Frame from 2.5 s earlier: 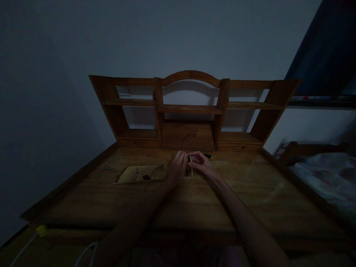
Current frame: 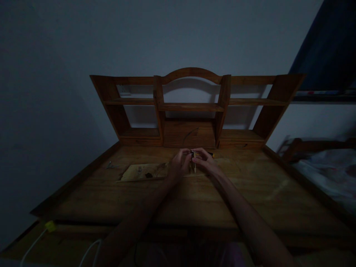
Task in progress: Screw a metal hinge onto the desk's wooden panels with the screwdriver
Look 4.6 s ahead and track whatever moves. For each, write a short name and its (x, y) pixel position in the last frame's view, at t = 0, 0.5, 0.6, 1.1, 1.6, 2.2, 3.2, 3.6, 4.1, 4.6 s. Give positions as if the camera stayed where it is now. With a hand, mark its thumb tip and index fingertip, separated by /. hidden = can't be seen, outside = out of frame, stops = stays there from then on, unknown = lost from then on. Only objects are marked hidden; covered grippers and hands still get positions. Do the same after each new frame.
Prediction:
small square wooden panel: (195, 165) (195, 165) (195, 165) (195, 165) (195, 165) (195, 164) (194, 165) (198, 163) (202, 156) (202, 156)
small metal hinge: (192, 155) (192, 154) (192, 154) (192, 154) (192, 154) (192, 153) (192, 154) (193, 153) (196, 148) (198, 147)
left hand: (189, 155)/(191, 153) (188, 155)/(190, 152) (188, 154)/(190, 152) (188, 154)/(190, 152) (188, 154)/(190, 152) (186, 153)/(188, 152) (185, 151)/(187, 152) (186, 152)/(186, 151) (151, 141)/(151, 141) (113, 161)/(109, 165)
right hand: (193, 160)/(193, 151) (194, 160)/(194, 151) (194, 160)/(193, 151) (194, 159)/(193, 151) (193, 159)/(193, 151) (194, 158)/(194, 150) (193, 160)/(194, 152) (195, 156)/(194, 151) (206, 146)/(198, 147) (206, 148)/(198, 148)

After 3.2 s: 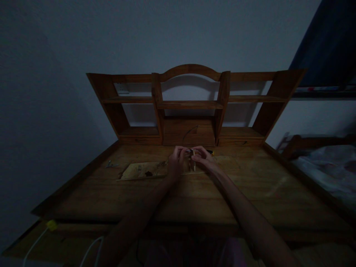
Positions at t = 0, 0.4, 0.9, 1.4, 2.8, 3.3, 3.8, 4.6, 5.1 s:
small square wooden panel: (194, 163) (197, 161) (202, 154) (202, 154) (191, 165) (146, 168) (100, 170) stops
small metal hinge: (191, 152) (193, 151) (196, 146) (197, 145) (155, 162) (94, 167) (126, 155) (197, 155) (201, 153)
left hand: (184, 149)/(186, 150) (185, 150)/(186, 149) (150, 140)/(150, 139) (112, 160)/(109, 164) (155, 163)/(156, 161) (92, 170)/(93, 167) (132, 153)/(132, 155) (200, 153)/(197, 154) (200, 153)/(201, 153)
right hand: (193, 158)/(193, 150) (195, 154)/(194, 149) (206, 144)/(197, 145) (206, 146)/(197, 146) (187, 158)/(182, 160) unknown

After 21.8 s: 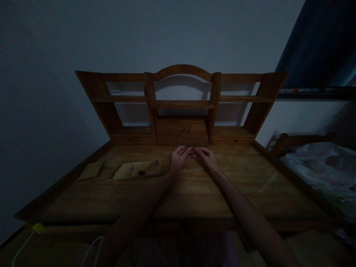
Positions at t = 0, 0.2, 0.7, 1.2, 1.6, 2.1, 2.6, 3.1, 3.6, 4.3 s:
small metal hinge: (189, 150) (185, 147) (181, 146) (180, 147) (184, 148) (187, 148) (187, 148) (189, 149) (173, 150) hidden
left hand: (191, 149)/(189, 148) (188, 147)/(186, 147) (182, 144)/(181, 147) (181, 144)/(182, 148) (185, 146)/(186, 147) (189, 149)/(189, 145) (189, 149)/(189, 145) (192, 151)/(190, 146) (175, 155)/(176, 147) unknown
right hand: (196, 150)/(194, 151) (197, 151)/(196, 150) (201, 153)/(197, 149) (201, 151)/(198, 150) (200, 151)/(197, 150) (201, 151)/(198, 150) (204, 150)/(202, 147) (205, 152)/(201, 148) (205, 152)/(200, 150) (208, 152)/(204, 151)

